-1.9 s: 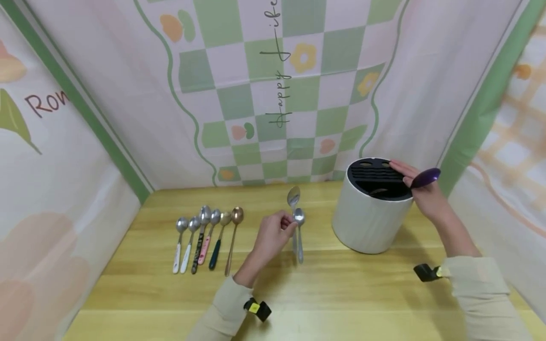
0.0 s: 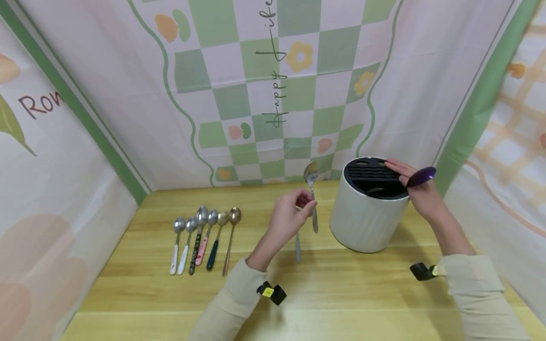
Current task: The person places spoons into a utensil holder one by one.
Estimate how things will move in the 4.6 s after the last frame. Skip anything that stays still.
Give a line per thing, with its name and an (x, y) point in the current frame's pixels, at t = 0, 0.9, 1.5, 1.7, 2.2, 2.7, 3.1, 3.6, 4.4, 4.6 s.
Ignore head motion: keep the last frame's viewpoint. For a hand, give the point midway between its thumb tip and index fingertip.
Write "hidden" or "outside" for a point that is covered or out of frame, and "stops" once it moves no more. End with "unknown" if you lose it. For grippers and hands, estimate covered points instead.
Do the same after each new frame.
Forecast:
silver spoon: (313, 196) (328, 181) (341, 171) (346, 168) (354, 151) (376, 150) (383, 156) (385, 162) hidden hidden
left hand: (327, 202) (342, 187) (355, 179) (359, 176) (369, 158) (390, 155) (397, 164) (398, 173) (391, 177) (380, 175)

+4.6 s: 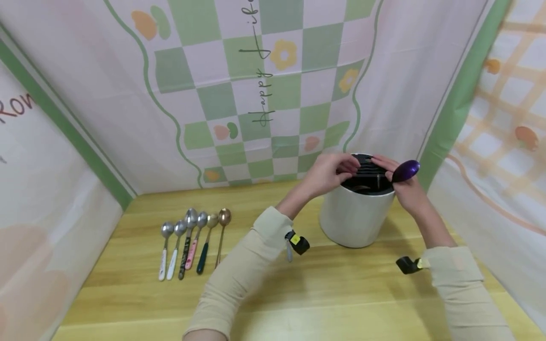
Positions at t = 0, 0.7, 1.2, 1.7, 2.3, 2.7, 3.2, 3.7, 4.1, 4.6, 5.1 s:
silver spoon: (288, 253) (288, 253) (288, 253) (288, 253) (288, 253) (288, 237) (290, 235) (289, 235) (286, 237) (287, 239) (287, 233)
left hand: (367, 171) (330, 183) (316, 197) (309, 209) (302, 226) (299, 233) (298, 233) (299, 235) (298, 236) (299, 234) (302, 225)

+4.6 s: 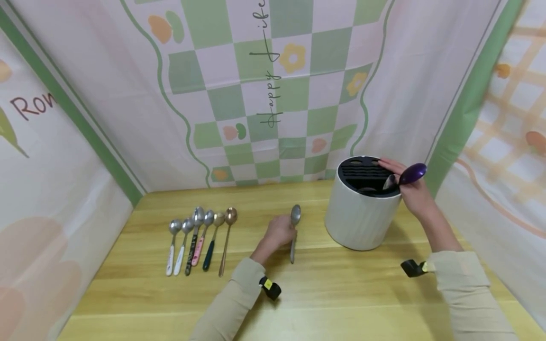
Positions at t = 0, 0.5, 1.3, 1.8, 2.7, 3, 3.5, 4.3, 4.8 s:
silver spoon: (294, 233) (294, 226) (300, 220) (304, 214) (313, 197) (317, 190) (325, 175) (341, 156) (355, 153)
left hand: (305, 235) (308, 226) (312, 220) (317, 215) (325, 200) (329, 193) (337, 179) (353, 160) (367, 154)

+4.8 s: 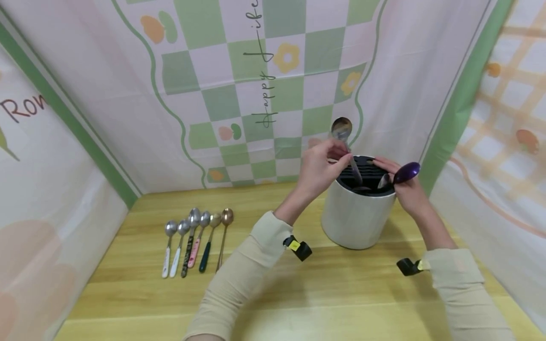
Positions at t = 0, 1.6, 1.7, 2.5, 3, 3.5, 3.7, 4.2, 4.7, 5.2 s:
silver spoon: (350, 153) (375, 163) (377, 167) hidden hidden hidden hidden hidden hidden hidden
left hand: (361, 154) (384, 173) (385, 173) (371, 166) (336, 179) (319, 206) (315, 210) (297, 217) (265, 223) (224, 232)

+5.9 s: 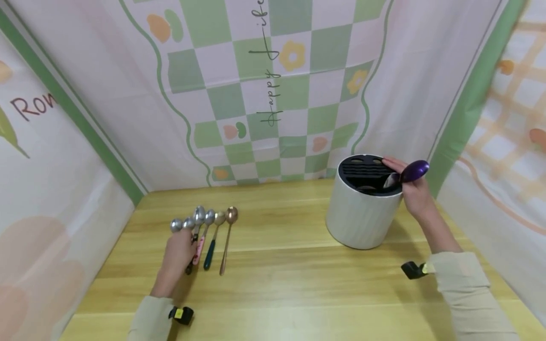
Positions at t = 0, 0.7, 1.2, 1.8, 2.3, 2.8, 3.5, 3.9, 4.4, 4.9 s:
spoon with black patterned handle: (195, 238) (194, 238) (193, 233) (209, 222) (230, 212) (250, 205) (273, 192) (286, 184) (306, 168) (331, 149)
left hand: (206, 244) (206, 246) (206, 241) (221, 229) (242, 221) (263, 216) (286, 205) (298, 196) (320, 181) (345, 163)

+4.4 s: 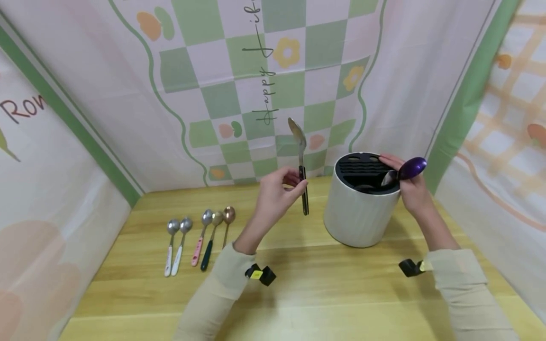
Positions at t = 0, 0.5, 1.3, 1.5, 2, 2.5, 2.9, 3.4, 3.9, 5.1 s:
spoon with black patterned handle: (302, 168) (327, 148) (341, 140) (343, 146) (341, 154) (341, 165) stops
left hand: (316, 181) (342, 162) (356, 152) (358, 157) (358, 166) (356, 178) (350, 180) (321, 202) (296, 217) (243, 237)

